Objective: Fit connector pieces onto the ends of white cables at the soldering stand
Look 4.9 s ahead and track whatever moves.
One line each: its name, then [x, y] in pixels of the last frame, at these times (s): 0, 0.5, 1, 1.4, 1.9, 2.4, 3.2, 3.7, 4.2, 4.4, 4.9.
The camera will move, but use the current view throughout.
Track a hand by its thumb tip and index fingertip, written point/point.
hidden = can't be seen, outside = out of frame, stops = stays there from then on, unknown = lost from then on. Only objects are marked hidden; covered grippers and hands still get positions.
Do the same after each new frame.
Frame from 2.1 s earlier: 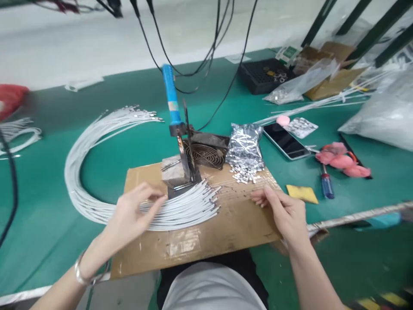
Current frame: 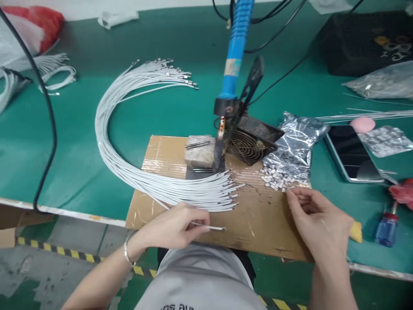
single white cable: [163, 205] [158, 201] [152, 197] [147, 193] [151, 195] [147, 197] [147, 198] [147, 199] [146, 201] stops
small metal connector piece: [286, 189] [289, 200] [284, 207] [273, 207] [236, 210] [217, 207] [215, 209] [215, 212] stops
thin solder wire: [325, 226] [329, 244] [326, 249] [307, 231] [260, 220] [248, 224] [247, 227] stops
left hand: [206, 227]/[204, 236] [185, 210]/[188, 212] [177, 205]/[186, 205] [172, 211]/[176, 214] [215, 212]/[215, 215] [213, 212]/[210, 221] [216, 210]/[208, 220] [216, 212]/[207, 220] [215, 217]/[206, 225] [214, 216]/[206, 226] [211, 213]/[204, 225]
right hand: [288, 193]/[290, 195] [289, 198]/[296, 204] [287, 208]/[290, 213] [274, 208]/[277, 208] [236, 213]/[236, 213] [218, 213]/[216, 210] [217, 214]/[212, 211] [216, 215]/[211, 211] [215, 218]/[213, 219] [214, 217]/[212, 222] [214, 214]/[212, 219]

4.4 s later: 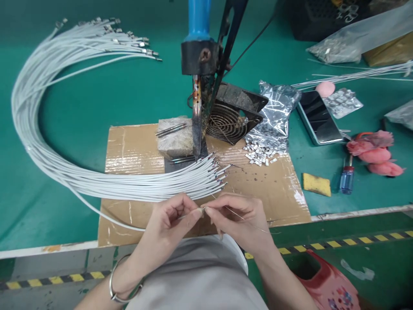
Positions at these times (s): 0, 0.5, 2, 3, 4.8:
single white cable: [112, 220] [112, 222] [108, 222] [104, 221] [137, 229]
small metal connector piece: [203, 208] [204, 209] [196, 200] hidden hidden
thin solder wire: [240, 216] [240, 217] hidden [264, 243] hidden
left hand: [203, 210]/[196, 223] [199, 208]/[194, 223] [195, 200]/[194, 208] [201, 212]/[201, 217] [196, 205]/[189, 202]
right hand: [204, 212]/[203, 217] [203, 209]/[202, 215] [203, 210]/[193, 202] [217, 214]/[204, 212] [333, 154]/[326, 153]

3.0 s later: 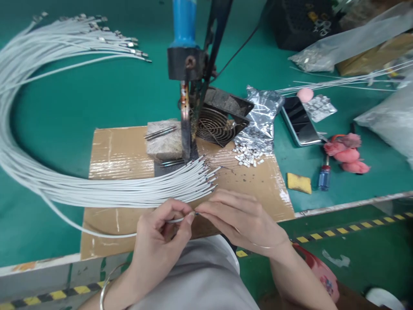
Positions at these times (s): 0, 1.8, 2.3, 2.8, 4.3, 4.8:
single white cable: [87, 232] [125, 238] [84, 235] [88, 228] [86, 229] [82, 234]
red-handled scissors: [338, 143] [338, 143] [336, 161] [332, 202] [230, 231] [288, 188]
left hand: [192, 215]/[192, 221] [187, 209]/[180, 206] [192, 205]/[193, 209] [189, 203]/[195, 209] [189, 211]/[194, 217] [183, 203]/[184, 208]
right hand: [208, 217]/[196, 215] [313, 155]/[307, 154] unknown

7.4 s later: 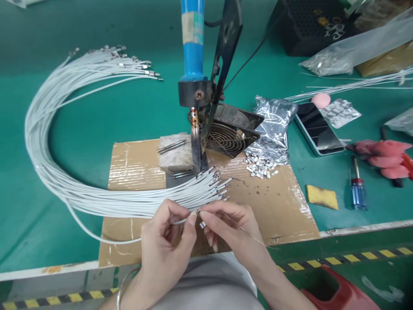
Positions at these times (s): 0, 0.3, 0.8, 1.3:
thin solder wire: [244, 231] [244, 241] stops
right hand: [200, 216]/[199, 217] [199, 217]/[196, 225] [203, 216]/[197, 213] [199, 214]/[197, 225]

